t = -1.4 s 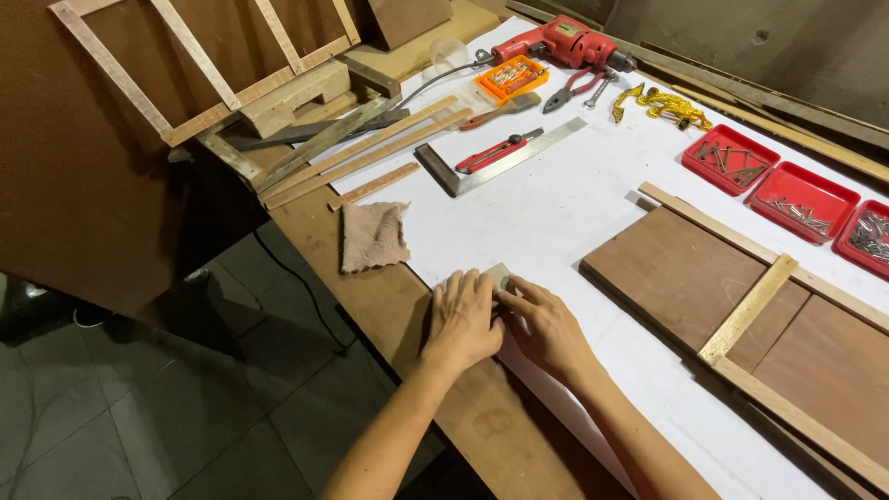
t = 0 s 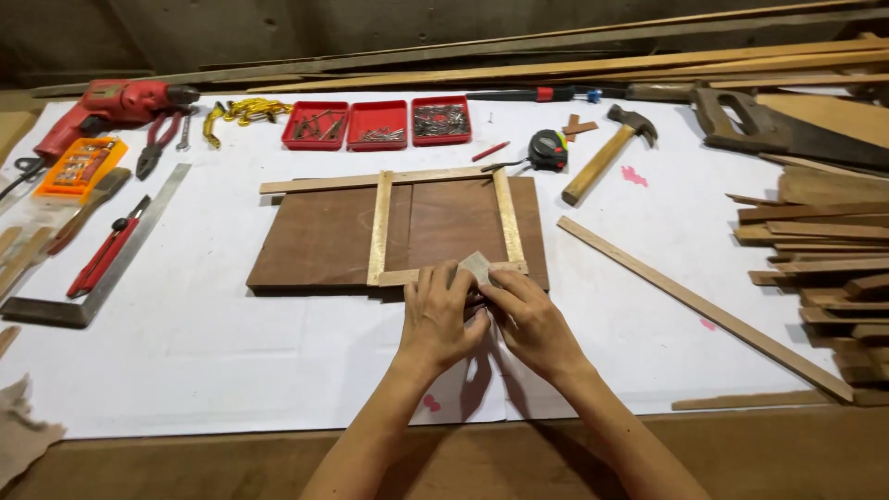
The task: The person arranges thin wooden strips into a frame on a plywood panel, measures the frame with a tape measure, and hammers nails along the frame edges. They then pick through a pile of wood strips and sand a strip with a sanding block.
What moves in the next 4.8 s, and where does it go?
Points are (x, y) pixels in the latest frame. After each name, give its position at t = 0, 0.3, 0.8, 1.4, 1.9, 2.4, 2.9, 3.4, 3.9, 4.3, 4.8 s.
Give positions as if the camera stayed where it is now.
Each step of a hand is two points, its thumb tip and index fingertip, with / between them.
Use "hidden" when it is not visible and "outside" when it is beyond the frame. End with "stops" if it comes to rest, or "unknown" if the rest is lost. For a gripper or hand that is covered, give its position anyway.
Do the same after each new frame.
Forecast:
sanding block: (475, 271) (552, 272) (638, 259) (615, 223) (611, 221) (626, 234) (643, 245) (646, 252) (584, 215) (607, 224) (642, 247)
long thin wooden strip: (706, 307) (706, 307) (706, 307) (695, 286) (693, 289) (687, 283) (691, 286) (697, 294) stops
left hand: (481, 314)/(470, 282) (550, 311)/(544, 280) (635, 292)/(630, 268) (602, 248)/(613, 227) (602, 244)/(609, 228) (607, 252)/(618, 240) (633, 274)/(645, 249) (641, 278)/(649, 257) (580, 234)/(586, 225) (593, 243)/(604, 230) (623, 271)/(631, 264)
right hand: (491, 310)/(483, 284) (565, 312)/(560, 284) (651, 289)/(652, 259) (658, 275)/(664, 251) (659, 276)/(663, 266) (657, 274)/(666, 270) (661, 272)/(665, 264) (662, 279)/(669, 272) stops

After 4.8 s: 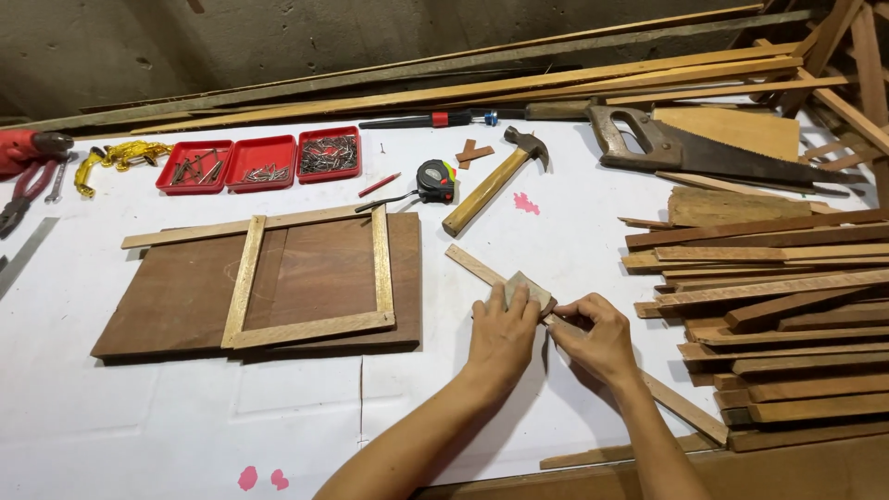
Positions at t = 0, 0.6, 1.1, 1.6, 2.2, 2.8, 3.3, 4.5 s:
sanding block: (529, 293) (471, 254) (486, 265) (514, 283) (525, 289) (512, 285) (472, 254) (475, 255)
left hand: (509, 321)/(521, 311) (463, 280)/(475, 259) (480, 289)/(492, 269) (504, 309)/(516, 286) (510, 310)/(520, 294) (496, 311)/(515, 294) (461, 281)/(474, 266) (463, 282)/(475, 262)

